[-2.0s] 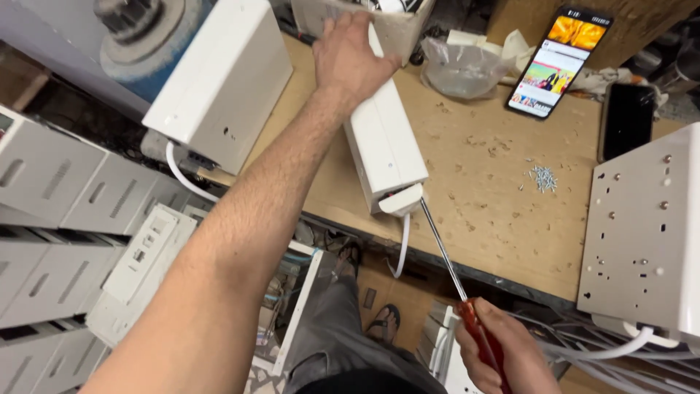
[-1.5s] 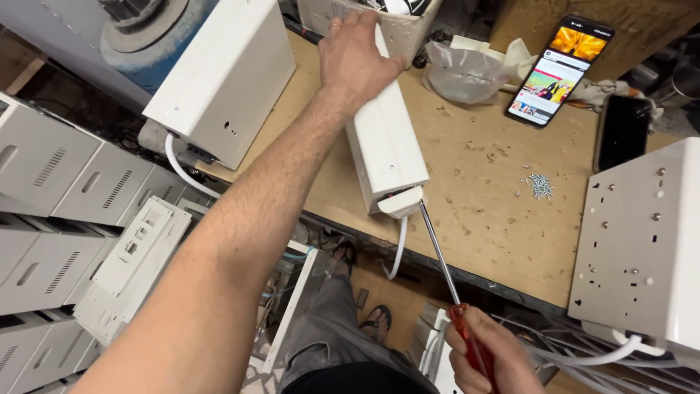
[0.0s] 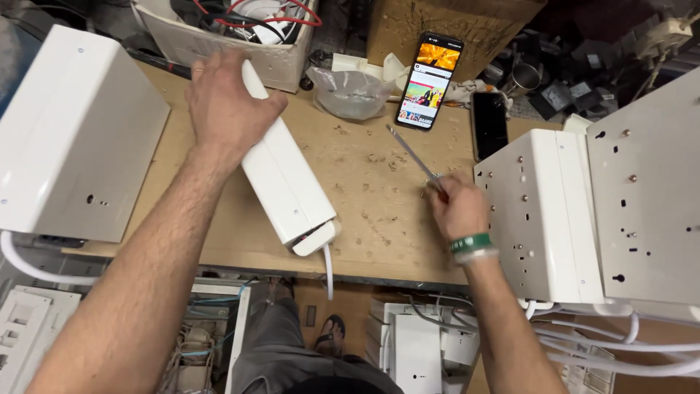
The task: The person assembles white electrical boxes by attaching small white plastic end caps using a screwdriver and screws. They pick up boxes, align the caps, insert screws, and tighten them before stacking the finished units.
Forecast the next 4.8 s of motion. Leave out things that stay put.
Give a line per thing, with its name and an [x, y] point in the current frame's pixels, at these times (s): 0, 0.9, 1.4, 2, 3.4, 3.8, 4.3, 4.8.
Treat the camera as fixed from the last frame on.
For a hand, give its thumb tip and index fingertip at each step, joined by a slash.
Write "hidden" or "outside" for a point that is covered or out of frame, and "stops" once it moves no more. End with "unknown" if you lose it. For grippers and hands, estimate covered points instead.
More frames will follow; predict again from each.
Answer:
narrow white electrical box: [279, 170] [282, 155] [265, 155] [265, 155] [265, 155] [265, 155] [270, 154] [249, 157]
red-handled screwdriver: [429, 175] [435, 170] [434, 336] [422, 354] [388, 341] [380, 328] [364, 320] [348, 318]
small screw: hidden hidden [400, 342] hidden [342, 273] [331, 251] hidden hidden
left hand: [278, 98]/[245, 58] [269, 82]/[231, 45] [380, 335]/[388, 331] [368, 326]/[375, 323] [333, 275]/[345, 273] [295, 240]/[312, 231] [303, 239]/[314, 234] [300, 240]/[305, 234]
right hand: [431, 192]/[435, 189] [422, 192]/[426, 191] [402, 347]/[406, 337] [397, 382]/[402, 351] [413, 381]/[401, 357] [400, 363]/[392, 339] [382, 353]/[378, 327] [359, 341]/[356, 326]

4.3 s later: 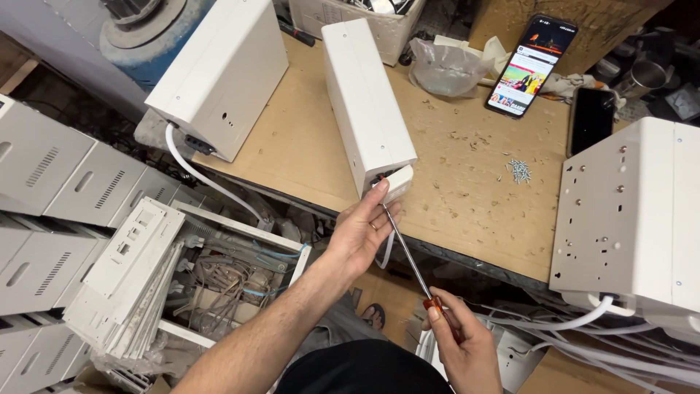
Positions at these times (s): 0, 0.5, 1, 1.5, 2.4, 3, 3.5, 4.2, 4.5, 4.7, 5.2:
narrow white electrical box: [367, 104] [350, 104] [341, 109] [339, 108] [350, 110] [353, 110] [375, 111] [374, 110] [377, 111] [372, 114] [371, 110]
red-handled screwdriver: [420, 280] [405, 275] [409, 290] [409, 287] [403, 286] [391, 269] [401, 263] [396, 263] [402, 269] [401, 259] [396, 259]
white plastic end cap: [398, 181] [383, 180] [373, 183] [373, 183] [378, 183] [388, 172] stops
left hand: [380, 188]/[388, 192] [379, 186]/[380, 189] [375, 183]/[374, 189] [379, 183]/[369, 189] [381, 184]/[374, 189] [342, 71]/[323, 66] [388, 48]/[359, 9] [384, 49]/[355, 9] [385, 48]/[356, 5] [383, 51]/[352, 6] [380, 48]/[350, 7]
right hand: [432, 313]/[433, 291] [412, 298]/[411, 285] [413, 286]/[405, 279] [413, 289]/[414, 279] [410, 288]/[409, 283] [397, 294]/[403, 288] [411, 288]/[403, 291] [404, 287]/[398, 293] [412, 281]/[397, 292] [405, 282]/[407, 279] [411, 281]/[406, 283]

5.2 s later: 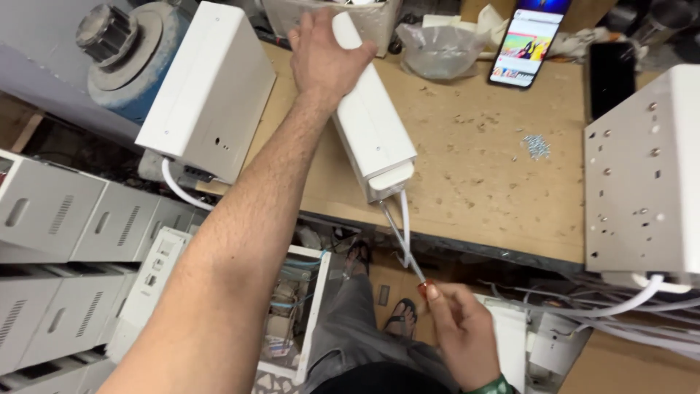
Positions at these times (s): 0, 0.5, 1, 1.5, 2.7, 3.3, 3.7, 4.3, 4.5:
right hand: [434, 293]/[430, 294] [445, 287]/[435, 295] [438, 291]/[421, 308] [433, 295]/[422, 306] [430, 291]/[418, 301] stops

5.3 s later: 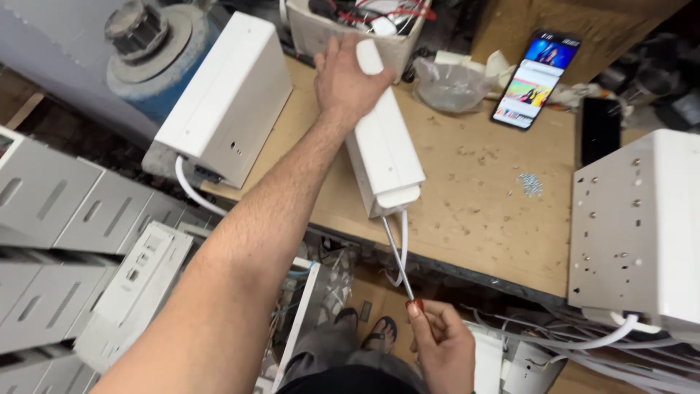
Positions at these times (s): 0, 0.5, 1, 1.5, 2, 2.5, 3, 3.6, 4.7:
red-handled screwdriver: [408, 289] [412, 292] [461, 294] [469, 291] [462, 289] [462, 283] [460, 285] [456, 294] [459, 286]
right hand: [415, 309]/[413, 310] [429, 325]/[417, 319] [475, 334]/[475, 320] [483, 333]/[485, 317] [486, 317]/[485, 313] [473, 316]/[481, 308] [467, 308]/[478, 303] [472, 314]/[464, 318] [466, 316]/[468, 309]

